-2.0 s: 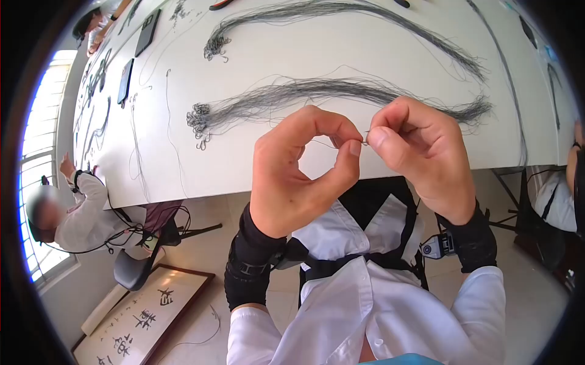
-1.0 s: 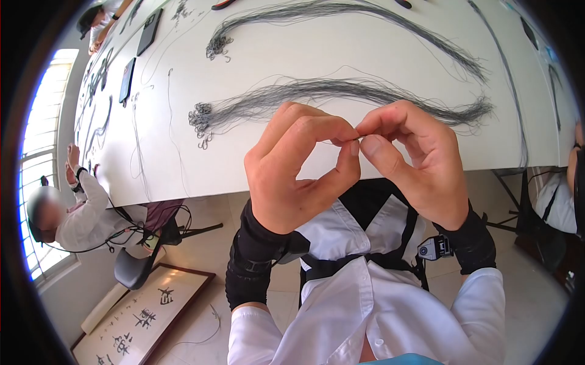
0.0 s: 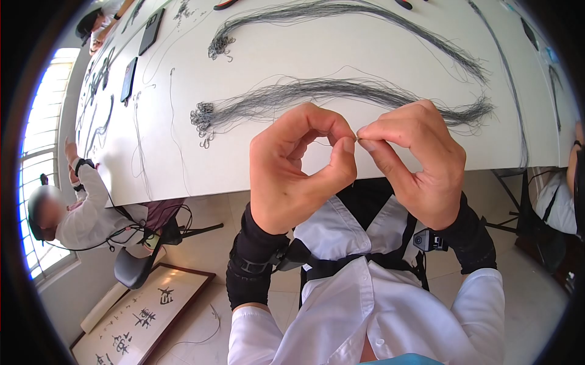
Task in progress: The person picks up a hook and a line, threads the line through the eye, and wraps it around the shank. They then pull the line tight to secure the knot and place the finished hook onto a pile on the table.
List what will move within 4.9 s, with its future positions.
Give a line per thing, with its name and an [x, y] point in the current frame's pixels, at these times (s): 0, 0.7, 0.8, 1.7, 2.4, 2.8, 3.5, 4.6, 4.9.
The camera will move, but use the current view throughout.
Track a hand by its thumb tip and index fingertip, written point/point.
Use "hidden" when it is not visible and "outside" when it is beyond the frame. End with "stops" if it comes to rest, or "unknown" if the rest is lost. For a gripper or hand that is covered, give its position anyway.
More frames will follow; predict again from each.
fishing hook with thin line: [356, 139] [358, 138] [360, 135] [447, 70] [165, 58] [172, 70] [173, 62] stops
fishing hook with thin line: hidden hidden hidden hidden hidden hidden hidden [190, 87] [212, 77]
left hand: [346, 144]/[345, 134] [347, 147]/[345, 135] [347, 147]/[344, 132] [293, 133]/[282, 127] [181, 237]/[183, 232] [182, 227]/[175, 221] [168, 189]/[155, 173] [187, 148]/[180, 133] [201, 106]/[194, 91]
right hand: [370, 139]/[368, 132] [372, 136]/[372, 130] [374, 136]/[374, 127] [454, 82]/[445, 74] [163, 55]/[182, 49] [167, 71]/[175, 64] [192, 102]/[202, 92] [188, 83]/[196, 76] [207, 73]/[218, 73]

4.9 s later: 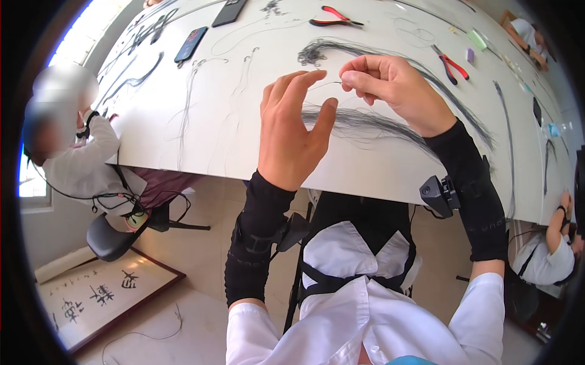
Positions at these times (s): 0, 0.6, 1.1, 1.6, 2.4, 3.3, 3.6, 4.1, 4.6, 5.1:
fishing hook with thin line: [340, 82] [475, 150] [458, 163] [454, 167] [448, 168] [452, 172] [568, 178] hidden [563, 149] [525, 102]
left hand: [325, 99]/[324, 84] [407, 132]/[426, 107] [445, 166]/[448, 160] [440, 167]/[447, 160] [435, 170]/[439, 165] [436, 168]/[447, 166] [424, 166]/[437, 161] [428, 204]/[444, 195] [426, 163]/[440, 131] [424, 164]/[434, 132]
right hand: [345, 77]/[341, 82] [482, 147]/[478, 137] [468, 166]/[460, 158] [460, 170]/[453, 171] [452, 172]/[454, 168] [463, 167]/[451, 172] [566, 196]/[562, 191] unknown

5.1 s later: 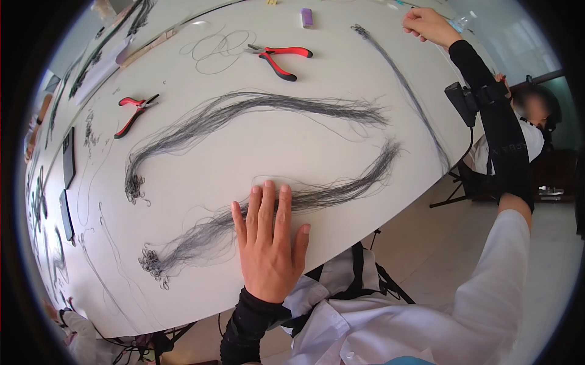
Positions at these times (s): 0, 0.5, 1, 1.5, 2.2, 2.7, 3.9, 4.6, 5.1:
fishing hook with thin line: [404, 27] [367, 25] hidden hidden hidden hidden hidden hidden hidden
thin bundle of hooked lines: [410, 92] [410, 92] [410, 92] [410, 92] [394, 131] [401, 120] [433, 102] [413, 106] [413, 106]
left hand: [297, 227]/[286, 188] [297, 226]/[283, 186] [300, 235]/[290, 212] [228, 302]/[218, 299] [256, 264]/[249, 238] [354, 58]/[370, 38] [397, 35]/[394, 17] [178, 297]/[172, 282] [172, 284]/[154, 268]
right hand: [405, 23]/[407, 27] [371, 22]/[369, 22] [221, 131]/[225, 123] [138, 245]/[136, 239] [388, 66]/[376, 61] [408, 157]/[423, 103] [461, 137]/[460, 125] [177, 257]/[184, 246] [143, 243]/[147, 229]

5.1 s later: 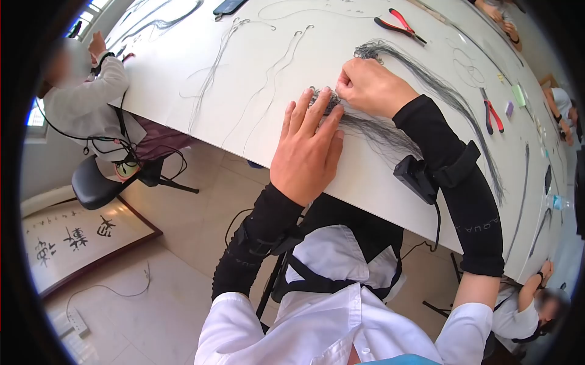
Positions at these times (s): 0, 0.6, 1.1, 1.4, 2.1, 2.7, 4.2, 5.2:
fishing hook with thin line: [336, 94] [341, 86] [453, 158] [463, 177] [468, 200] [464, 207] hidden [531, 145]
left hand: [333, 133]/[341, 107] [336, 132]/[344, 106] [430, 175]/[437, 156] [451, 189]/[460, 174] [457, 199]/[462, 196] [451, 202]/[462, 201] [431, 208]/[445, 210] [420, 203]/[437, 194]
right hand: [339, 84]/[349, 84] [345, 79]/[353, 78] [462, 159]/[447, 153] [477, 179]/[464, 174] [479, 200]/[467, 196] [474, 205]/[461, 211] unknown

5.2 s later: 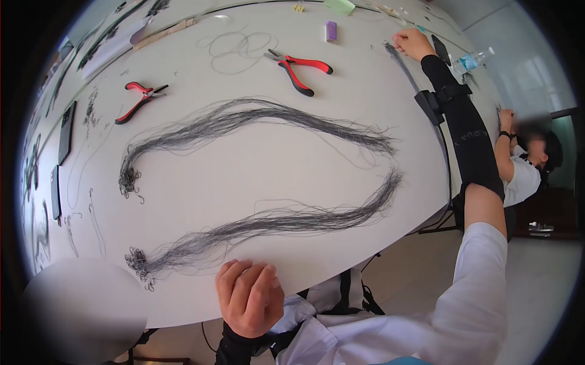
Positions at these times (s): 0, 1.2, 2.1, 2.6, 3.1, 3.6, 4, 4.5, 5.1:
thin bundle of hooked lines: [437, 123] [437, 123] [437, 123] [429, 153] [437, 133] [428, 112] stops
left hand: [266, 280]/[271, 266] [170, 324]/[163, 322] [392, 89]/[399, 74] [407, 96]/[409, 79] [394, 61]/[391, 57] [385, 34]/[387, 26] [106, 282]/[104, 266] [144, 307]/[135, 298] [143, 308]/[136, 300]
right hand: [391, 37]/[393, 40] [145, 299]/[140, 294] [393, 244]/[416, 227] [434, 218]/[426, 225] [448, 201]/[442, 204] [456, 225]/[455, 213] [290, 337]/[277, 326] [146, 295]/[142, 290] [143, 291]/[140, 285]

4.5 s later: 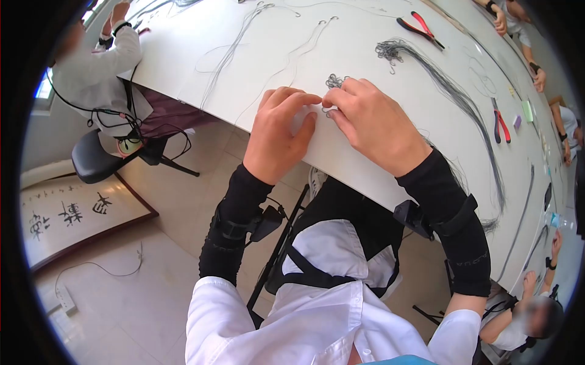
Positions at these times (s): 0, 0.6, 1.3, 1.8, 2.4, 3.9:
fishing hook with thin line: [327, 110] [324, 104] [321, 105] [322, 104] [327, 105] [304, 116]
left hand: [310, 114]/[316, 100] [307, 114]/[314, 101] [300, 113]/[309, 106] [299, 115]/[308, 106] [296, 115]/[309, 106] [285, 124]/[296, 115]
right hand: [338, 110]/[338, 103] [330, 106]/[331, 100] [336, 105]/[334, 99] [334, 105]/[334, 98] [334, 99]/[337, 96] [315, 113]/[316, 110]

